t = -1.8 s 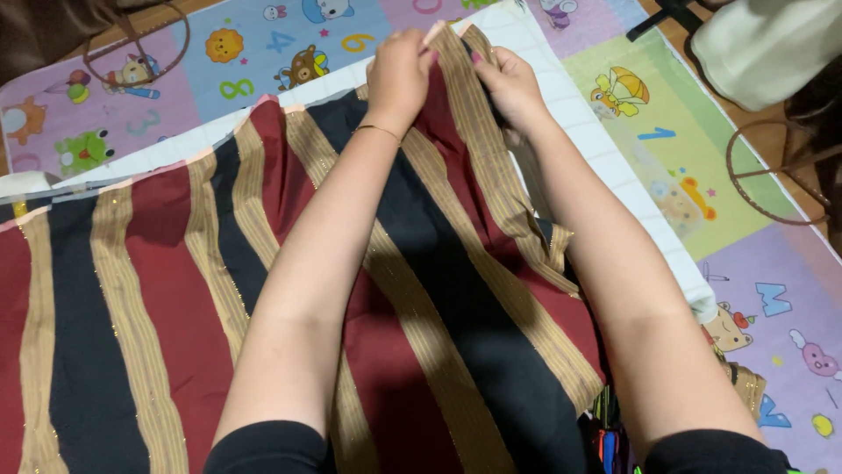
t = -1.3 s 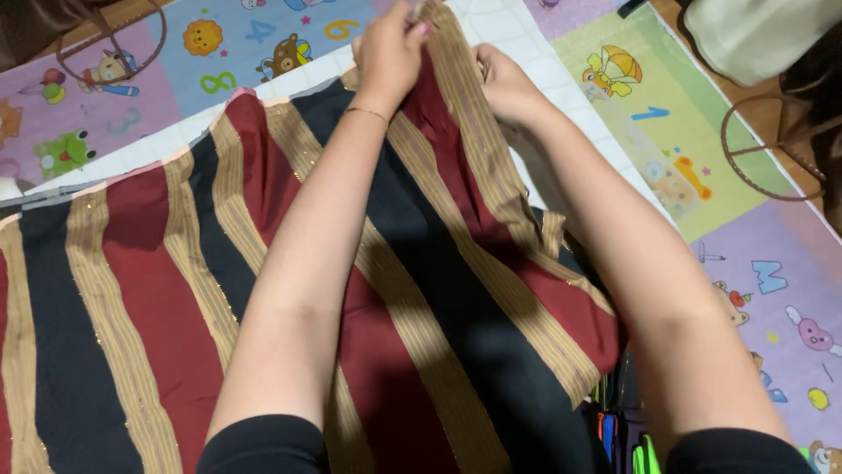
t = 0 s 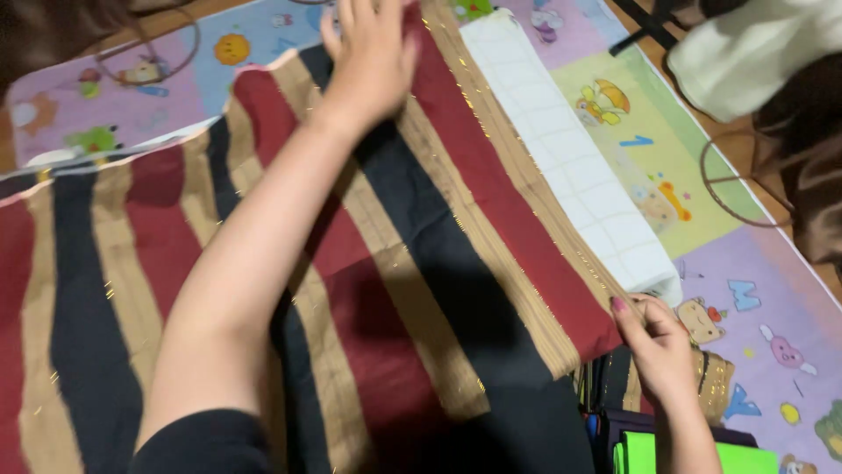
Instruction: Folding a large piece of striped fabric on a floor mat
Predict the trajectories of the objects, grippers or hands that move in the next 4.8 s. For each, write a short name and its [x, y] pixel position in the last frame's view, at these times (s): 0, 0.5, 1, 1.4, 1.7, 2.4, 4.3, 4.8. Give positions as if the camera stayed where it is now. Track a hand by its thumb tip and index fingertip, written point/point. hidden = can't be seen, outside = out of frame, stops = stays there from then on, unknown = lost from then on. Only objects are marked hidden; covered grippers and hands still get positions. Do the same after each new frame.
red, black and gold striped fabric: [335, 250] [304, 286] [296, 286] [286, 280] [276, 279] [265, 274] hidden [286, 270]
right hand: [620, 308]/[628, 336] [675, 238]/[681, 255] [627, 243]/[643, 222] [319, 194]/[305, 178] [294, 162]/[293, 119] [292, 159]/[295, 105] unknown

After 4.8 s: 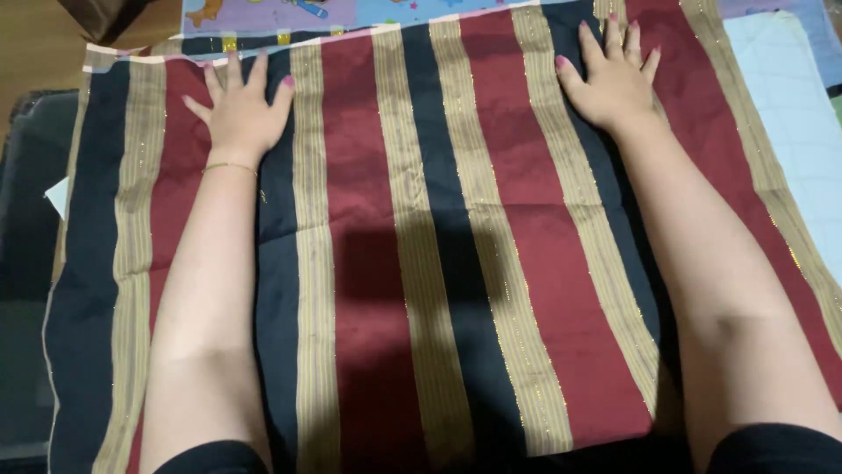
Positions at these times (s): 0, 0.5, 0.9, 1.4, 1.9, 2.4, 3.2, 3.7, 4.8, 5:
red, black and gold striped fabric: [414, 230] [401, 238] [379, 229] [392, 227] [391, 195] [425, 183] [417, 212] [416, 210] [423, 223] [418, 202]
left hand: [288, 80]/[261, 50] [214, 45]/[209, 36] [215, 27]/[195, 11] [261, 93]/[224, 53] [314, 192]/[278, 159] [401, 266]/[385, 214] [282, 354]/[238, 321] [108, 411]/[53, 420] [233, 323]/[211, 295] [435, 232]/[424, 181]
right hand: [559, 61]/[588, 23] [556, 66]/[592, 25] [559, 64]/[595, 25] [570, 96]/[590, 50] [650, 167]/[667, 138] [611, 236]/[609, 185] [692, 275]/[696, 226] [701, 259]/[721, 218] [619, 261]/[619, 220] [483, 227]/[468, 182]

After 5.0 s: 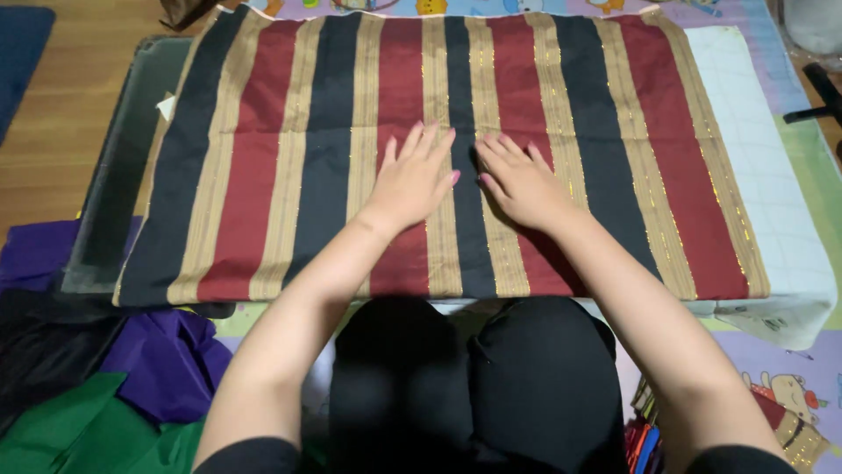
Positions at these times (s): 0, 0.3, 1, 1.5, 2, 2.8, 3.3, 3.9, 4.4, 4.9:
red, black and gold striped fabric: [441, 151] [442, 150] [447, 159] [448, 169] [447, 172] [457, 204] [443, 186] [448, 192] [449, 166] [472, 135]
left hand: [451, 174]/[448, 135] [404, 144]/[385, 114] [432, 105]/[420, 75] [285, 78]/[250, 59] [239, 60]/[226, 48] [223, 28]/[217, 32] [228, 18]/[223, 9] [255, 22]/[239, 34] [358, 147]/[346, 106] [445, 222]/[435, 167]
right hand: [489, 181]/[483, 146] [553, 160]/[569, 131] [522, 107]/[520, 83] [671, 105]/[696, 93] [661, 101]/[682, 89] [441, 97]/[424, 72] [326, 99]/[315, 75] [324, 102]/[314, 77] [382, 133]/[369, 110] [579, 225]/[570, 187]

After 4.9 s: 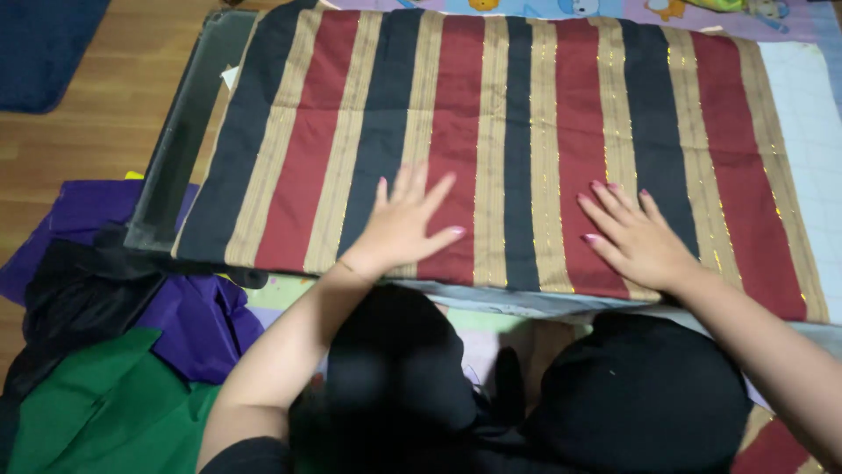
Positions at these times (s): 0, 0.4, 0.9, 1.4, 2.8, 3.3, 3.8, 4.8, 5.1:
red, black and gold striped fabric: [487, 145] [484, 160] [475, 169] [477, 165] [477, 170] [492, 173] [481, 175] [477, 166] [475, 170]
left hand: [457, 234]/[449, 178] [467, 235]/[464, 188] [382, 255]/[365, 217] [487, 268]/[509, 230] [383, 229]/[356, 199] [296, 274]/[260, 256] [246, 283]/[179, 288] [381, 223]/[370, 200] [367, 217]/[366, 202]
right hand: [593, 239]/[585, 199] [567, 242]/[561, 194] [573, 287]/[560, 239] [581, 273]/[565, 234] [672, 252]/[686, 225] [770, 312]/[809, 307] [780, 301]/[837, 318] [615, 232]/[622, 225] [595, 194]/[604, 185]

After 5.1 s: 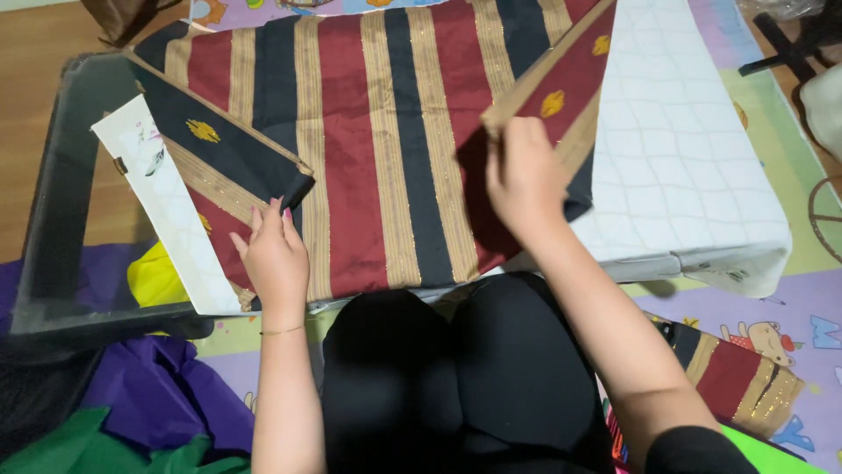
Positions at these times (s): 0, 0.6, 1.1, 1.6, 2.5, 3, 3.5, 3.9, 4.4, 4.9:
red, black and gold striped fabric: [382, 147] [373, 146] [409, 133] [408, 137] [405, 141] [408, 129] [396, 125] [405, 114] [396, 117] [383, 165]
left hand: [287, 214]/[284, 199] [234, 194]/[232, 177] [401, 199]/[403, 183] [410, 181]/[410, 168] [421, 186]/[415, 172] [392, 106]/[390, 92] outside/[341, 10] [300, 9]/outside [283, 160]/[230, 108] [234, 306]/[195, 291]
right hand: [493, 150]/[498, 140] [422, 174]/[424, 168] [433, 172]/[438, 163] [421, 186]/[427, 178] [417, 194]/[416, 177] [411, 229]/[401, 210] [445, 261]/[433, 244] [436, 255]/[458, 228] [555, 225]/[553, 203] [596, 222]/[597, 219]

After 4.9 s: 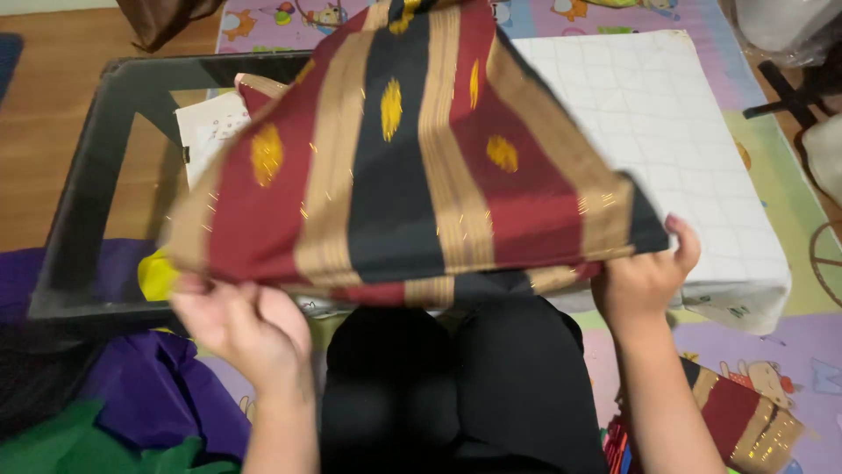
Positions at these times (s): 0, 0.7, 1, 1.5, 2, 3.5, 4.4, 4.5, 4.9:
red, black and gold striped fabric: [408, 165] [416, 175] [413, 158] [416, 179] [429, 171] [429, 179] [437, 177] [439, 172] [441, 188]
white checked tablecloth with rose print: [625, 145] [625, 145] [625, 145] [585, 134] [613, 108] stops
left hand: [254, 291]/[219, 273] [313, 314]/[310, 281] [249, 208]/[234, 177] [198, 167]/[161, 153] [253, 95]/[230, 66] [340, 89]/[322, 81] [339, 87]/[337, 82] [337, 79]/[337, 68] [350, 80]/[351, 80]
right hand: [607, 235]/[608, 232] [597, 332]/[570, 298] [566, 187]/[547, 166] [521, 128]/[536, 134] [534, 140]/[547, 138] [511, 61]/[530, 83] [535, 52]/[541, 36] [539, 53]/[550, 37] [427, 144]/[419, 148]

